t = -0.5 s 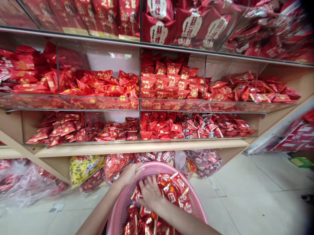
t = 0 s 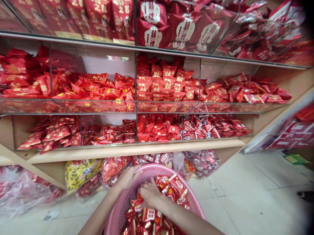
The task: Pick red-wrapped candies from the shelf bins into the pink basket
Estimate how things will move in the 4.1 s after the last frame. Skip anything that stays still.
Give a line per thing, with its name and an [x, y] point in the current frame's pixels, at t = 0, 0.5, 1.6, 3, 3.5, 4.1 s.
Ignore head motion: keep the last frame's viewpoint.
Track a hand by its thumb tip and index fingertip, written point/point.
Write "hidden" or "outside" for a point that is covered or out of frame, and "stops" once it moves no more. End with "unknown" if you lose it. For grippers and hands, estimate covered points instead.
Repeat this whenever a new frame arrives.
pink plastic basket: [155, 208] [152, 211] [155, 215] [155, 211] stops
bunch of red-and-white wrapped candies: [164, 196] [162, 198] [168, 203] [169, 202] [172, 204] [172, 204]
right hand: [140, 213]/[140, 197] [141, 191]/[144, 188] [183, 213]/[186, 212] [173, 197]/[166, 183] [194, 199]/[183, 184] [190, 183]/[184, 177]

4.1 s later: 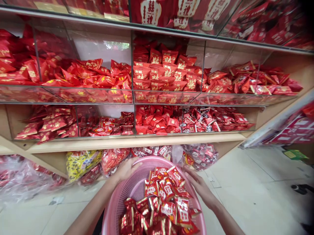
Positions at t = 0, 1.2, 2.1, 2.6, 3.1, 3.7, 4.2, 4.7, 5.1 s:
pink plastic basket: [154, 201] [154, 201] [158, 210] [163, 186] [161, 172] [160, 171] [160, 171] [161, 186] [161, 186]
small red candy packet: hidden hidden hidden hidden hidden hidden [150, 115] [157, 173] [157, 181]
left hand: [142, 163]/[142, 160] [158, 161]/[154, 161] [165, 161]/[160, 164] [163, 162]/[154, 165] [159, 159]/[151, 162] [159, 160]/[151, 163] [158, 159]/[151, 163] [157, 147]/[150, 158] [157, 147]/[150, 159]

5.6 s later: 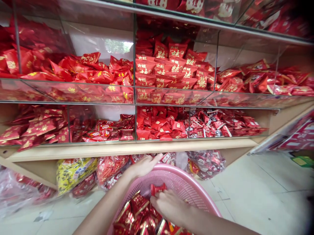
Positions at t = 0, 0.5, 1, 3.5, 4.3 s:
pink plastic basket: [166, 208] [166, 210] [169, 209] [167, 192] [167, 187]
left hand: [162, 156]/[152, 167] [162, 156]/[152, 168] [162, 158]/[152, 169] [165, 167]/[151, 171] [164, 166]/[151, 170]
right hand: [160, 203]/[157, 206] [157, 206]/[156, 209] [159, 211]/[158, 219] unknown

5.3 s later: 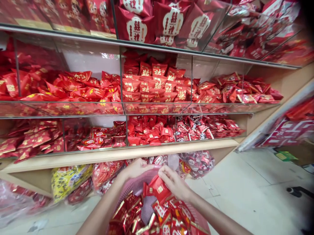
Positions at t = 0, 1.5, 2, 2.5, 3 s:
pink plastic basket: [157, 209] [157, 186] [157, 188] [158, 196] [154, 198]
small red candy packet: [160, 189] [154, 195] stops
right hand: [159, 172]/[160, 179] [161, 132]/[160, 131] [158, 129]/[160, 130] [177, 131]/[173, 134] [166, 179]/[167, 184]

